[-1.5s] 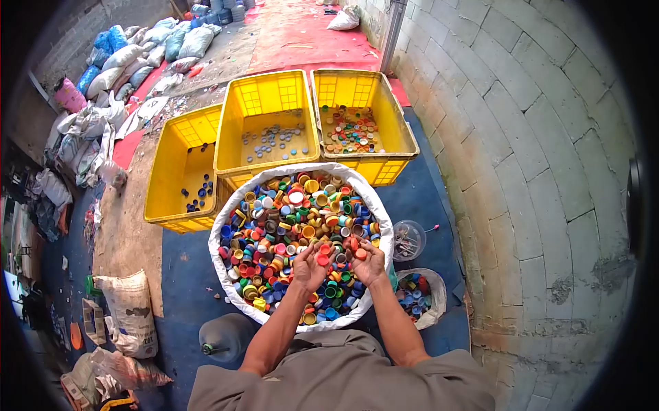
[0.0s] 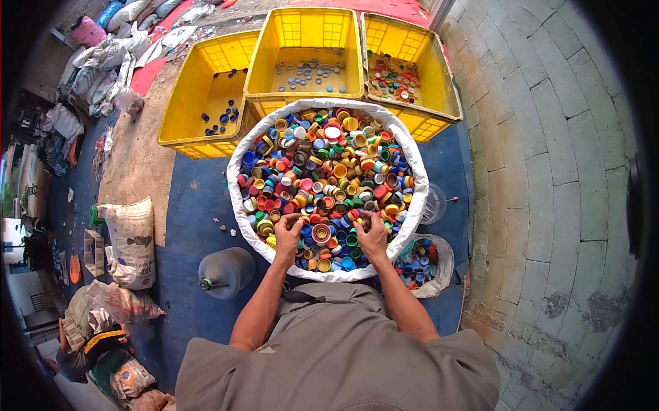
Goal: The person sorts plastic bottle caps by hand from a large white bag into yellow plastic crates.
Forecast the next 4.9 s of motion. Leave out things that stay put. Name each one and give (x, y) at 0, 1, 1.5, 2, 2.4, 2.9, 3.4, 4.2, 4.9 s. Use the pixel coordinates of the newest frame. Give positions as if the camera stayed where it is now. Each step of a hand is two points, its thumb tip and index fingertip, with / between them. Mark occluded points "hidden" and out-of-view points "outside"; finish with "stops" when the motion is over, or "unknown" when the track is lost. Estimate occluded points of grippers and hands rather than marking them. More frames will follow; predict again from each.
handful of gold caps: hidden hidden (369, 207) (376, 237) (376, 236) (374, 236) hidden hidden (344, 222)
handful of gold caps: hidden hidden hidden hidden hidden (325, 197) (299, 232) hidden hidden
left hand: (302, 219)/(301, 216) (306, 230)/(305, 227) (322, 215)/(317, 208) (336, 199)/(345, 182) (335, 200)/(340, 185) (332, 195)/(327, 187) (298, 217)/(303, 216) (315, 209)/(324, 208) (312, 211)/(322, 216)
right hand: (355, 224)/(363, 213) (349, 194)/(360, 179) (374, 203)/(376, 196) (385, 234)/(383, 227) (384, 233)/(381, 226) (383, 228)/(375, 223) (344, 188)/(361, 177) (321, 225)/(335, 196) (335, 224)/(347, 204)

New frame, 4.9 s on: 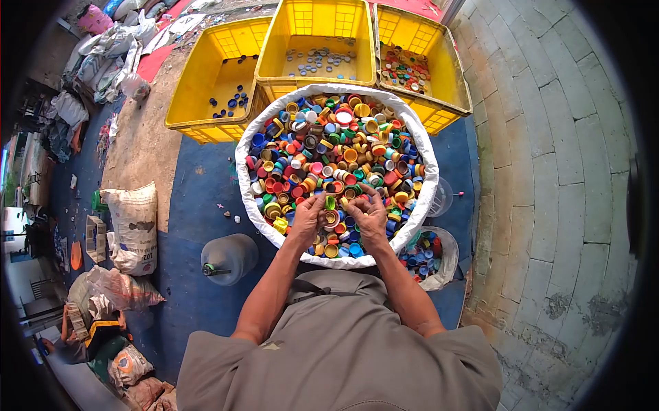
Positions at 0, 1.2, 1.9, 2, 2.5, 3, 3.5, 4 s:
handful of gold caps: (355, 204) (373, 216) (367, 215) (365, 216) (365, 216) (365, 216) (364, 218) (359, 202)
left hand: (323, 192)/(332, 198) (338, 225)/(332, 204) (334, 227)/(331, 211) (333, 227)/(330, 211) (334, 223)/(332, 210) (338, 227)/(332, 209) (337, 214)/(328, 203) (330, 180)/(333, 179)
right hand: (346, 206)/(358, 187) (380, 209)/(378, 200) (371, 209)/(370, 200) (369, 209)/(368, 201) (371, 209)/(366, 201) (370, 210)/(366, 201) (369, 213)/(363, 204) (344, 195)/(346, 187)

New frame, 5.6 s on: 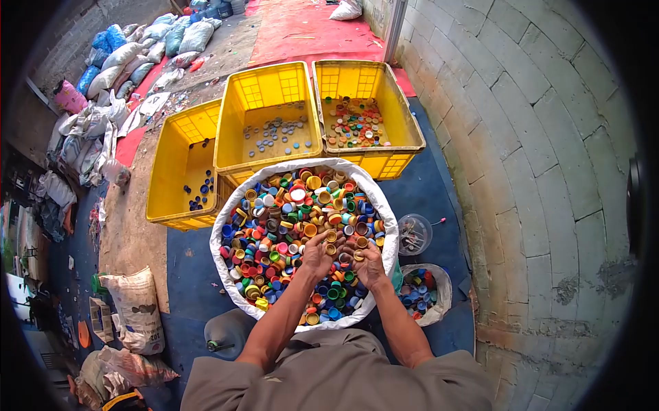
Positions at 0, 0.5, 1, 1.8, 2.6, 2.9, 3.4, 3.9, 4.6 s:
handful of green caps: hidden hidden hidden hidden (269, 257) (274, 255) (325, 273) (346, 277) (351, 278)
left hand: (324, 232)/(336, 230) (298, 119)/(317, 132) (251, 269)/(252, 267) (246, 291)/(248, 290) (253, 288)/(253, 286) (261, 292)/(259, 289) (284, 263)/(277, 254) (290, 270)/(286, 251) (278, 265)/(276, 258)
right hand: (358, 251)/(354, 239) (392, 147)/(385, 139) (336, 272)/(340, 263) (281, 274)/(285, 269) (273, 264)/(271, 245) (276, 263)/(274, 243) (329, 272)/(333, 263) (353, 277)/(355, 268) (344, 279)/(349, 280)

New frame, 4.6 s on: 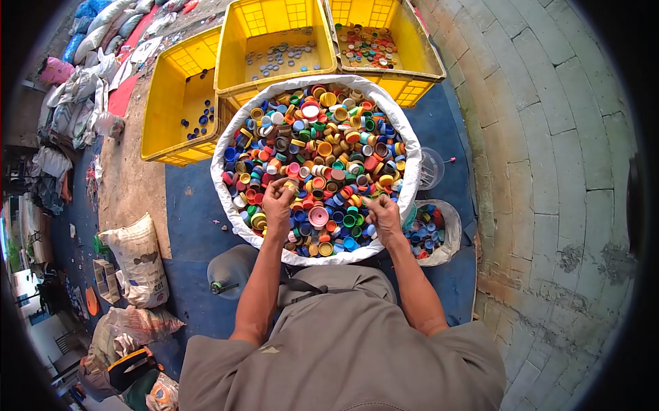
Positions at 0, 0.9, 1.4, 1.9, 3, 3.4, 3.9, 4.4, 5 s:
handful of green caps: (373, 202) (368, 203) (365, 204) (369, 205) (349, 200) (348, 193) (378, 142) hidden hidden
handful of green caps: (289, 187) (277, 216) (292, 182) hidden (301, 187) (313, 190) (349, 135) hidden hidden
left hand: (290, 186)/(287, 179) (275, 198)/(274, 199) (286, 163)/(293, 164) (298, 161)/(288, 150) (294, 175)/(305, 170) (300, 176)/(314, 174) (340, 119)/(356, 121) (276, 76)/(290, 79) (270, 213)/(268, 211)
right hand: (365, 202)/(370, 205) (361, 225)/(359, 198) (373, 195)/(355, 181) (376, 201)/(361, 186) (355, 201)/(343, 183) (354, 210)/(342, 178) (380, 158)/(373, 136) (392, 90)/(399, 89) (329, 212)/(332, 201)

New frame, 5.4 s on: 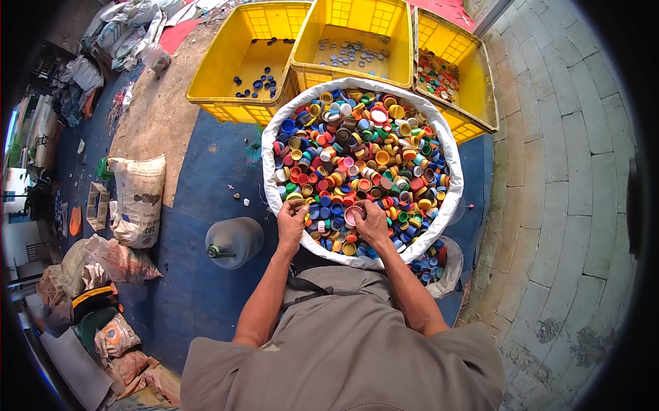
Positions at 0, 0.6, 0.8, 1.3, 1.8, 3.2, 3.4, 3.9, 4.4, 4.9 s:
handful of dark blue caps: hidden hidden hidden (382, 220) hidden (382, 222) (380, 222) (331, 180) hidden hidden
handful of dark blue caps: hidden hidden hidden hidden (313, 212) hidden hidden (286, 162) hidden hidden
left hand: (308, 206)/(304, 201) (324, 223)/(315, 203) (328, 221)/(318, 200) (331, 219)/(320, 199) (307, 207)/(310, 201) (348, 194)/(347, 183) (346, 190)/(342, 182) (276, 150)/(284, 148) (210, 76)/(230, 79) (306, 183)/(302, 178)
right hand: (354, 212)/(359, 202) (341, 215)/(343, 195) (364, 205)/(372, 192) (389, 214)/(383, 202) (356, 205)/(362, 192) (392, 207)/(389, 199) (390, 206)/(384, 197) (340, 172)/(329, 167) (281, 75)/(285, 65) (371, 196)/(372, 188)

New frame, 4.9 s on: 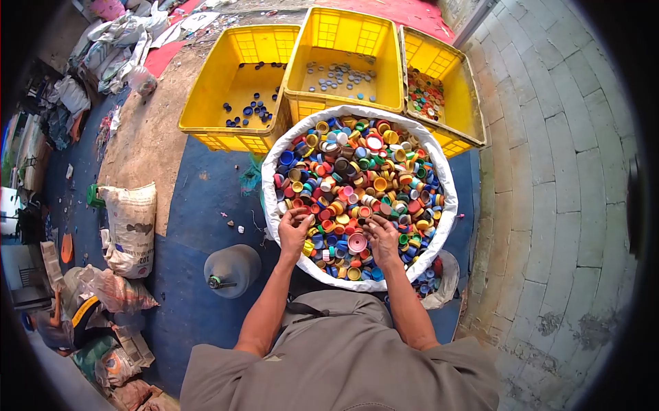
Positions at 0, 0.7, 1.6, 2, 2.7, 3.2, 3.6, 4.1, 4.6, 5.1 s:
handful of orange-red caps: hidden hidden (329, 227) (320, 242) hidden hidden (333, 223) (309, 234) (329, 232) (393, 188)
handful of orange-red caps: hidden hidden hidden hidden (396, 245) (394, 252) (387, 237) (378, 219) (368, 202) (418, 210)
left hand: (311, 216)/(305, 211) (338, 227)/(331, 210) (327, 230)/(325, 220) (313, 234)/(317, 228) (356, 231)/(351, 214) (354, 224)/(351, 215) (330, 221)/(331, 215) (310, 228)/(312, 225) (327, 219)/(331, 215) (392, 177)/(397, 179)
right hand: (373, 224)/(373, 216) (394, 233)/(394, 244) (360, 234)/(364, 225) (351, 233)/(352, 216) (401, 241)/(398, 232) (392, 245)/(390, 243) (357, 213)/(362, 199) (342, 201)/(346, 182) (360, 201)/(368, 189) (425, 200)/(417, 194)

